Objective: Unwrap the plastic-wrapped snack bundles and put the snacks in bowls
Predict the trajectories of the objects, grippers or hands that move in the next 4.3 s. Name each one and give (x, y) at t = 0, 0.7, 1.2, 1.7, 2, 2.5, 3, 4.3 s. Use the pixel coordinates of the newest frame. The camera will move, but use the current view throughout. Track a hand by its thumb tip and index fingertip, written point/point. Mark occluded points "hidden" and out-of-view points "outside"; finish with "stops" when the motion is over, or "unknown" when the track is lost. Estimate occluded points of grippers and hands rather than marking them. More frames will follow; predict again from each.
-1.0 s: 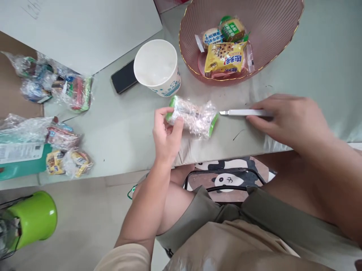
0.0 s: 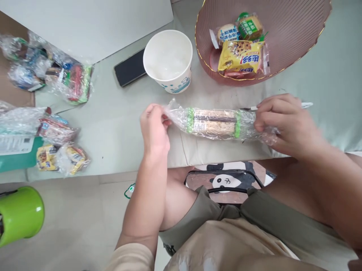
green-edged cracker packs: (213, 123) (214, 126) (216, 125) (209, 128) (209, 127) (208, 131) (200, 136) (269, 12)
clear plastic wrap: (213, 123) (212, 127) (230, 115) (211, 109) (208, 111) (208, 112) (214, 115) (212, 133)
left hand: (163, 100)/(160, 115) (188, 140)/(192, 123) (175, 107)/(179, 116) (166, 88)/(165, 102) (163, 88)/(163, 102) (169, 88)/(169, 105) (168, 87)/(169, 104) (168, 91)/(172, 101)
right hand: (258, 124)/(257, 132) (243, 132)/(237, 127) (296, 83)/(278, 82) (222, 130)/(210, 122) (227, 137)/(219, 127) (229, 137)/(215, 119) (208, 144)/(214, 120) (295, 34)/outside

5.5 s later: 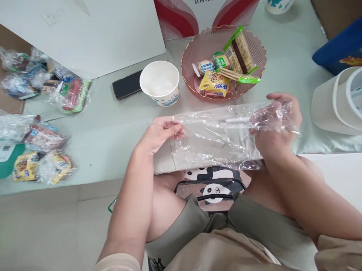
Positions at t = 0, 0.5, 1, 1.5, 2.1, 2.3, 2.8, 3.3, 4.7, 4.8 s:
clear plastic wrap: (226, 135) (209, 131) (213, 127) (211, 128) (207, 132) (205, 135) (202, 149) (221, 122) (208, 129) (209, 123)
left hand: (185, 124)/(179, 123) (172, 112)/(168, 113) (166, 112)/(161, 107) (159, 109)/(160, 114) (165, 125)/(161, 111) (166, 128)/(166, 119) (179, 126)/(184, 104) (204, 124)/(204, 120) (196, 125)/(187, 101) (197, 119)/(189, 100)
right hand: (264, 103)/(260, 101) (250, 113)/(247, 110) (257, 105)/(253, 104) (253, 109)/(254, 108) (256, 128)/(253, 125) (281, 129)/(269, 126) (204, 148)/(206, 140) (223, 122)/(234, 123) (219, 131)/(226, 107) (220, 127)/(227, 108)

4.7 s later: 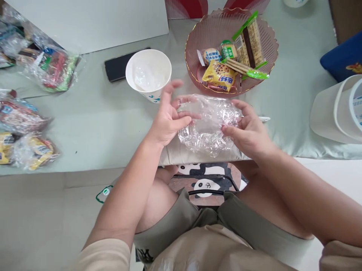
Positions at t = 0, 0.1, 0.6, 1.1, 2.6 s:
clear plastic wrap: (208, 124) (210, 118) (212, 110) (215, 121) (209, 125)
left hand: (196, 118)/(188, 91) (198, 112)/(190, 91) (205, 114)/(205, 111) (205, 125)/(206, 115) (208, 127)/(209, 124)
right hand: (219, 128)/(229, 103) (221, 123)/(230, 104) (215, 126)/(216, 130) (221, 127)/(218, 125) (213, 128)/(215, 119)

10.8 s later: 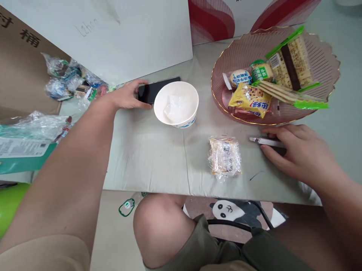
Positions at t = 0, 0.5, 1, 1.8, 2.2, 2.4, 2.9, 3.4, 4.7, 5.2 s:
white utility knife: (271, 142) (272, 142) (266, 152) (265, 170) (254, 165) (270, 165) (314, 160) stops
yellow and pink snack packets: (224, 157) (224, 157) (224, 157) (222, 144) (219, 138) (218, 137) (230, 149) (233, 154) (235, 158) (238, 158)
clear plastic wrap: (224, 157) (224, 157) (224, 157) (223, 145) (220, 138) (219, 137) (231, 149) (233, 153) (218, 152) (226, 156)
right hand: (263, 144)/(262, 132) (263, 144)/(262, 132) (262, 154)/(259, 147) (249, 155)/(247, 174) (242, 164)/(260, 186) (258, 165)/(274, 179) (270, 155)/(266, 142) (244, 158)/(239, 158) (243, 167)/(238, 165) (274, 153)/(269, 148)

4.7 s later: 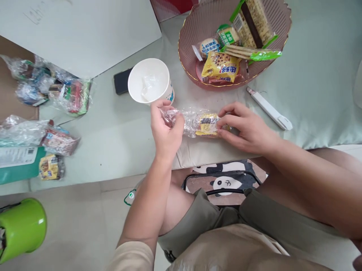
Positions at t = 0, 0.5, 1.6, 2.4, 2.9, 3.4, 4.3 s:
yellow and pink snack packets: (209, 125) (211, 124) (211, 124) (213, 122) (213, 122) (214, 126) (298, 70)
clear plastic wrap: (194, 123) (201, 125) (210, 123) (212, 130) (212, 130) (210, 137) (211, 133)
left hand: (181, 114)/(169, 107) (169, 123)/(163, 119) (179, 119)/(182, 119) (192, 153)/(194, 156) (187, 127)/(188, 111) (193, 149)/(183, 111) (206, 136)/(210, 130)
right hand: (217, 132)/(214, 132) (241, 113)/(236, 109) (247, 111)/(242, 114) (245, 139)/(247, 139) (237, 118)/(236, 96) (212, 135)/(205, 110) (279, 84)/(264, 62)

